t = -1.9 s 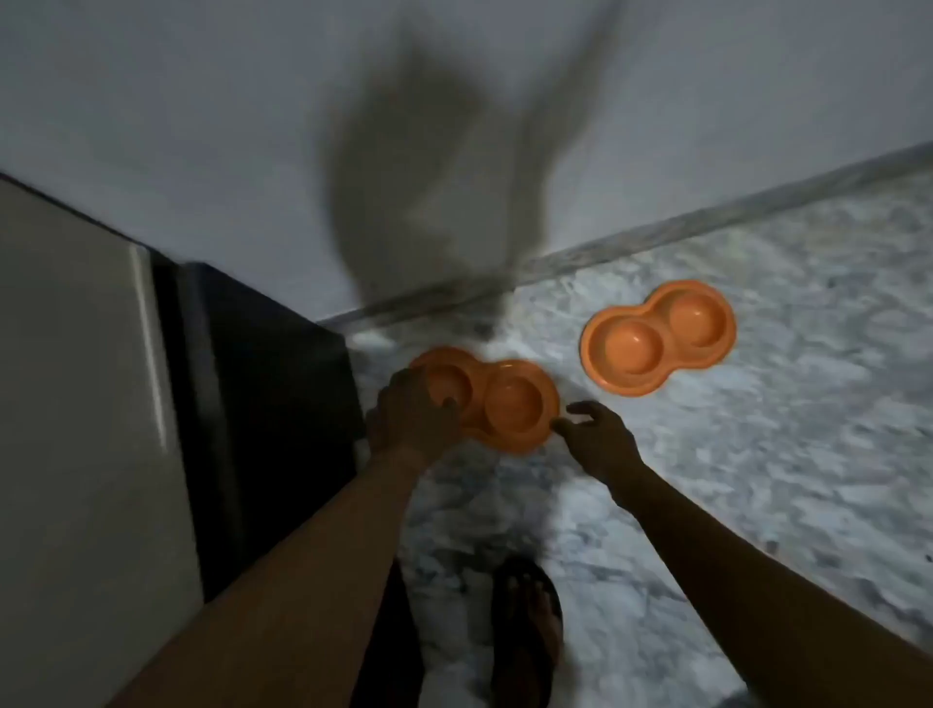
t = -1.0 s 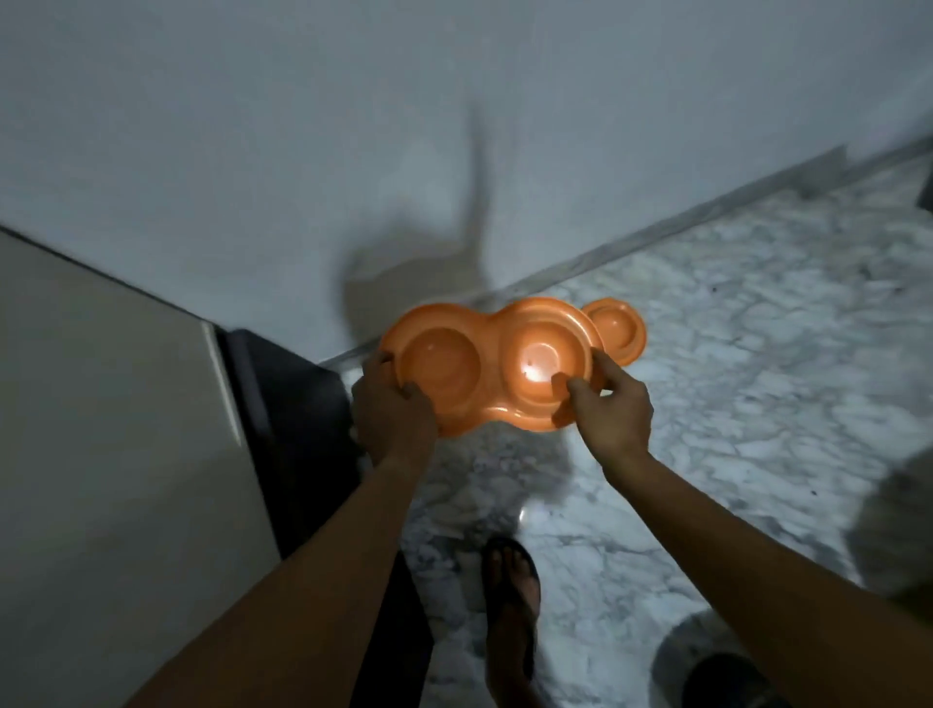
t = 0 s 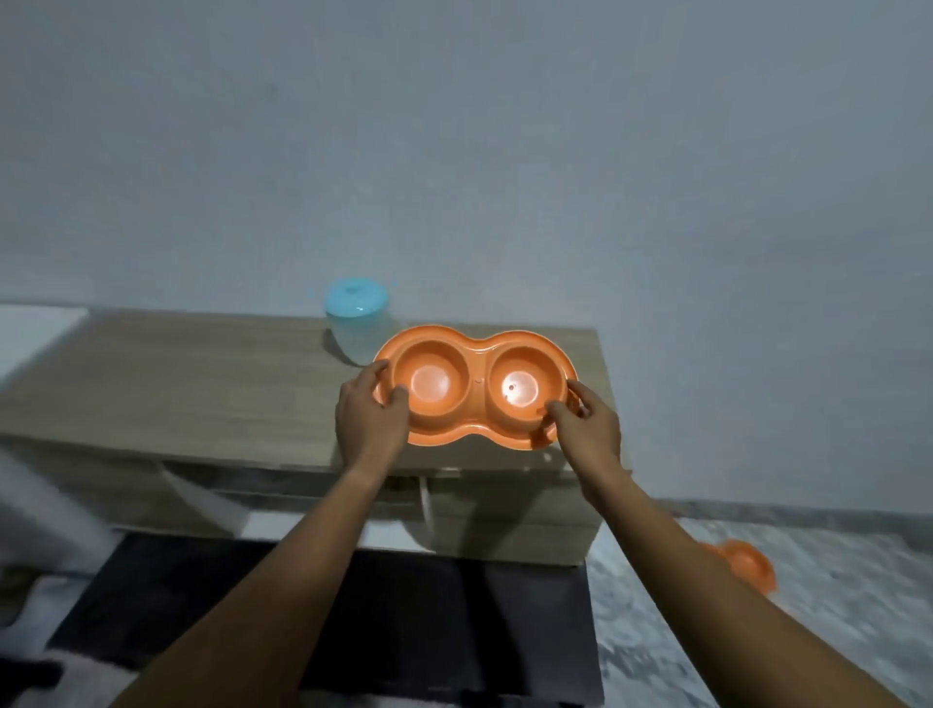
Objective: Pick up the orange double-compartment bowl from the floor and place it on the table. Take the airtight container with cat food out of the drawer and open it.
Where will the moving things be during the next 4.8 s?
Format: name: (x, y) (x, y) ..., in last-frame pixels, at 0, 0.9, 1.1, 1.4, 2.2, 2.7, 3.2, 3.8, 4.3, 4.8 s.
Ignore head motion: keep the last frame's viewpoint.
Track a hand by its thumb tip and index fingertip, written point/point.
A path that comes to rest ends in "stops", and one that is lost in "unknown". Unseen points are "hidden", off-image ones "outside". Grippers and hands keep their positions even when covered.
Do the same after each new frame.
orange double pet bowl: (477, 387) (269, 390) stops
clear plastic cat food container: hidden hidden hidden hidden hidden (246, 474) (186, 534) (85, 434) (124, 376) (133, 368)
clear lid with blue rim: hidden hidden hidden hidden hidden (254, 463) (200, 517) (108, 413) (141, 368) (151, 362)
left hand: (401, 385)/(386, 362) (206, 386)/(206, 374) (207, 383)/(208, 374) (206, 382)/(207, 374) (193, 512)/(189, 498) (227, 474)/(222, 466) (153, 524)/(152, 534) (52, 409)/(62, 416) (105, 365)/(110, 361) (119, 358)/(130, 360)
right hand: (551, 397)/(566, 378) (307, 386)/(331, 381) (308, 385)/(333, 381) (306, 382)/(335, 381) (241, 524)/(253, 507) (268, 468)/(282, 460) (223, 532)/(217, 530) (133, 415)/(132, 424) (170, 367)/(160, 367) (149, 357)/(175, 367)

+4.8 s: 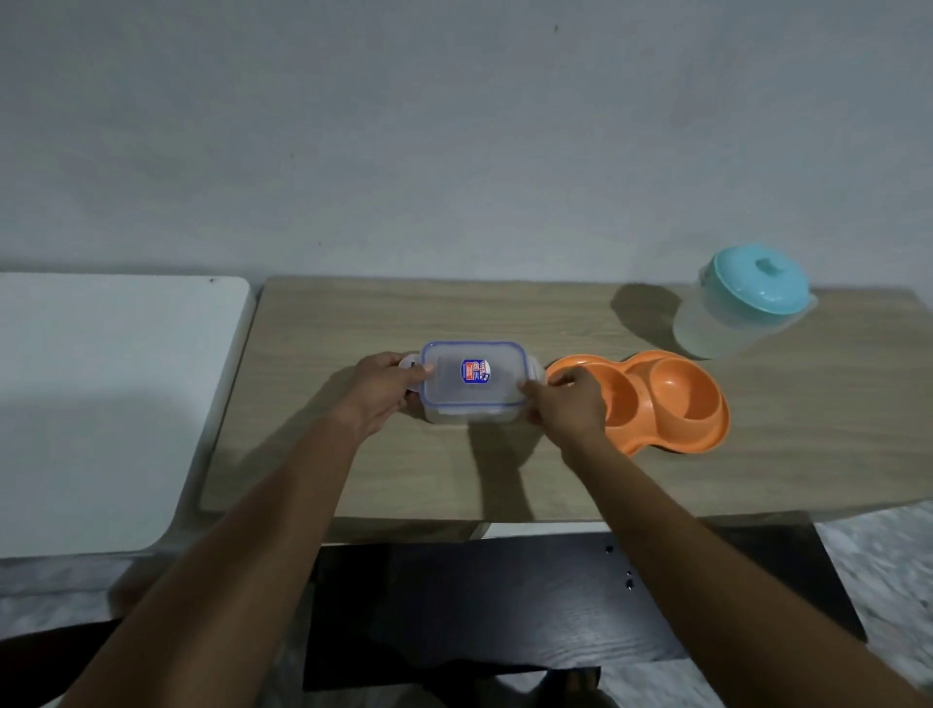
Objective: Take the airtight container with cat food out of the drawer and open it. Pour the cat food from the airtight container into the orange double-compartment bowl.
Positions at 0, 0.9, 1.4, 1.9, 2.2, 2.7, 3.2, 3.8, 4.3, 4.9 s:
clear plastic cat food container: (474, 391) (480, 369) (479, 361) (479, 361) (479, 361) (491, 347) (659, 347) (732, 348) (706, 348) (702, 347)
clear lid with blue rim: (474, 374) (479, 354) (482, 343) (464, 452) stops
left hand: (430, 372)/(429, 370) (475, 327)/(477, 337) (474, 315)/(465, 310) (450, 503)/(458, 487) (457, 408)/(443, 396) (447, 360)/(457, 368) (600, 360)/(591, 348) (647, 436)/(582, 364) stops
right hand: (510, 378)/(541, 388) (494, 374)/(498, 391) (497, 371)/(508, 388) (514, 448)/(504, 426) (516, 414)/(524, 395) (545, 335)/(538, 344) (714, 355)/(716, 333) (765, 341)/(767, 304) (731, 342)/(738, 297) (723, 340)/(732, 294)

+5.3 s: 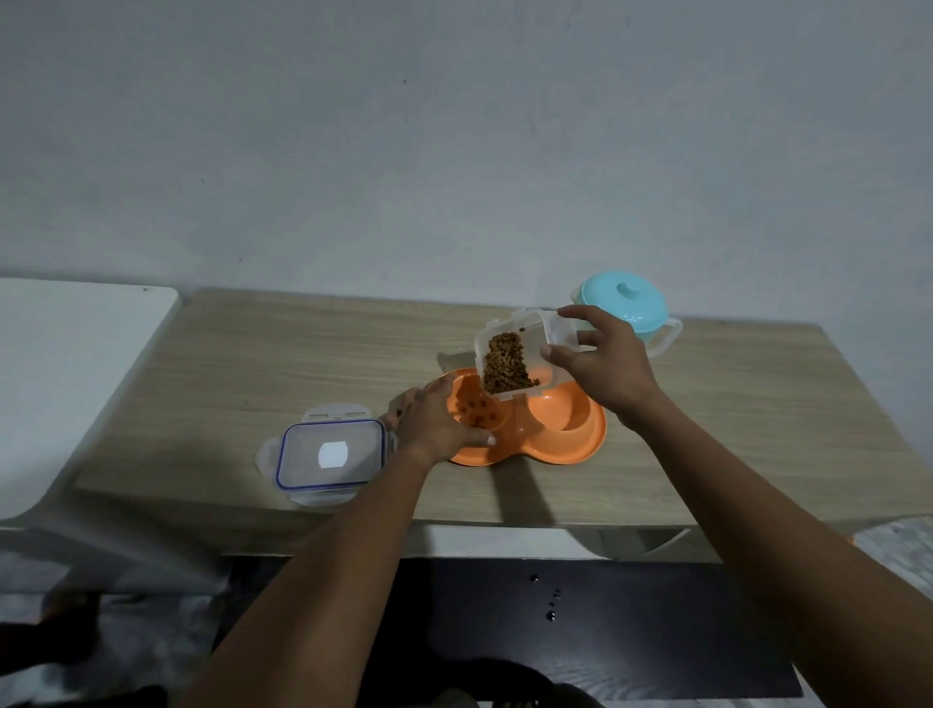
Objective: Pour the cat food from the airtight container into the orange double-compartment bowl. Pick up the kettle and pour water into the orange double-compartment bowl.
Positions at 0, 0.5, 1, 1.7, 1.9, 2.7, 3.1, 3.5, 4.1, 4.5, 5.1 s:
orange double pet bowl: (518, 420) (518, 418) (517, 418) (518, 417) (518, 417) (522, 419) (520, 414) (521, 418) (549, 424) stops
clear plastic cat food container: (526, 353) (527, 352) (528, 352) (532, 356) (549, 359) (539, 352) (485, 328) stops
water pitcher with blue lid: (620, 309) (620, 309) (620, 309) (620, 309) (620, 309) (620, 309) (620, 309) (620, 309) (611, 324) (611, 322) (675, 353)
left hand: (499, 441)/(456, 374) (503, 439)/(457, 374) (496, 439)/(452, 372) (499, 440)/(457, 374) (503, 442)/(458, 379) (521, 441)/(466, 378) (511, 432)/(451, 367) (515, 440)/(454, 370) (548, 439)/(507, 364) stops
right hand: (541, 347)/(559, 308) (543, 344)/(563, 307) (542, 345)/(561, 306) (541, 349)/(563, 313) (579, 356)/(598, 337) (576, 353)/(589, 345) (523, 320)/(519, 320) (550, 336)/(556, 321) (655, 285)/(653, 328) (647, 292)/(644, 328) (712, 311)/(735, 355)

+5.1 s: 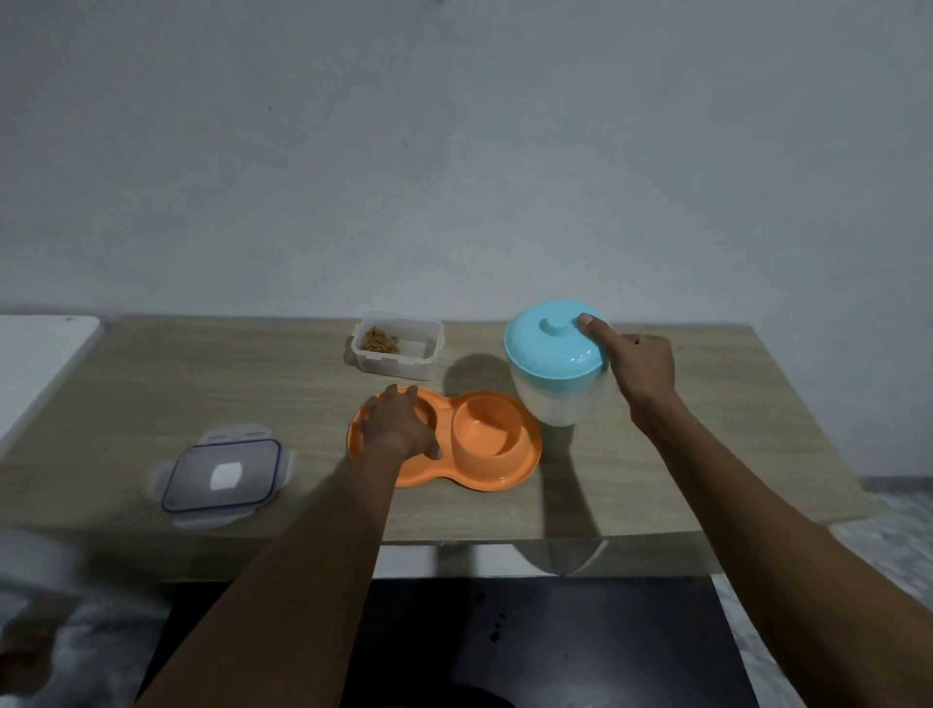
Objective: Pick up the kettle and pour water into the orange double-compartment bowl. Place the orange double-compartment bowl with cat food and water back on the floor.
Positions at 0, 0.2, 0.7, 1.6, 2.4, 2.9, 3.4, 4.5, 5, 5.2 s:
water pitcher with blue lid: (555, 361) (564, 392) (568, 421) (571, 418) (573, 419) (576, 418) (575, 416) (499, 324) stops
left hand: (441, 456)/(410, 385) (442, 456)/(409, 386) (442, 457)/(410, 386) (441, 457)/(409, 388) (441, 456)/(409, 387) (441, 456)/(410, 386) (441, 456)/(409, 385) (444, 455)/(410, 384) (379, 422)/(366, 415) (368, 424)/(365, 422)
right hand: (577, 317)/(610, 360) (584, 347)/(609, 395) (576, 370)/(611, 420) (574, 366)/(613, 411) (573, 367)/(615, 411) (573, 365)/(621, 408) (576, 364)/(622, 410) (523, 292)/(539, 325) (528, 429)/(528, 441) (524, 438)/(524, 443)

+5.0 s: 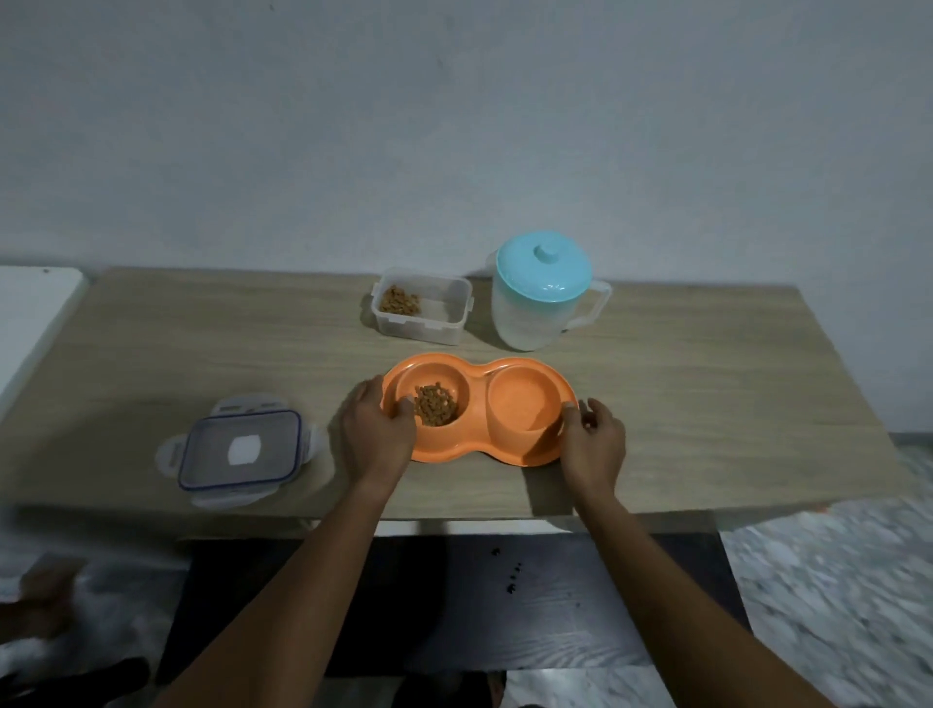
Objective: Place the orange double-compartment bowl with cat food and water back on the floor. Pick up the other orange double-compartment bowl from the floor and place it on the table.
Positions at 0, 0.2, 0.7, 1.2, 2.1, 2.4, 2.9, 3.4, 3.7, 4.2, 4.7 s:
orange double pet bowl: (478, 409) (480, 412) (568, 405) outside outside (831, 463) (694, 490) (682, 495) stops
orange double pet bowl: (820, 500) (820, 500) (820, 500) (820, 500) (820, 500) (820, 500) (820, 500) (820, 500) (820, 500) (834, 488) outside
left hand: (409, 395)/(393, 386) (398, 398)/(393, 394) (491, 395)/(479, 370) outside outside (819, 456)/(807, 451) (682, 491)/(676, 483) (709, 488)/(699, 483) (769, 490)/(752, 479) (771, 495)/(759, 485) (872, 478)/(846, 464)
right hand: (569, 403)/(566, 414) (563, 412)/(561, 416) (679, 426)/(686, 421) outside outside (914, 468)/(911, 468) (739, 489)/(742, 490) (743, 487)/(745, 486) (791, 487)/(796, 486) (830, 495)/(840, 497) outside

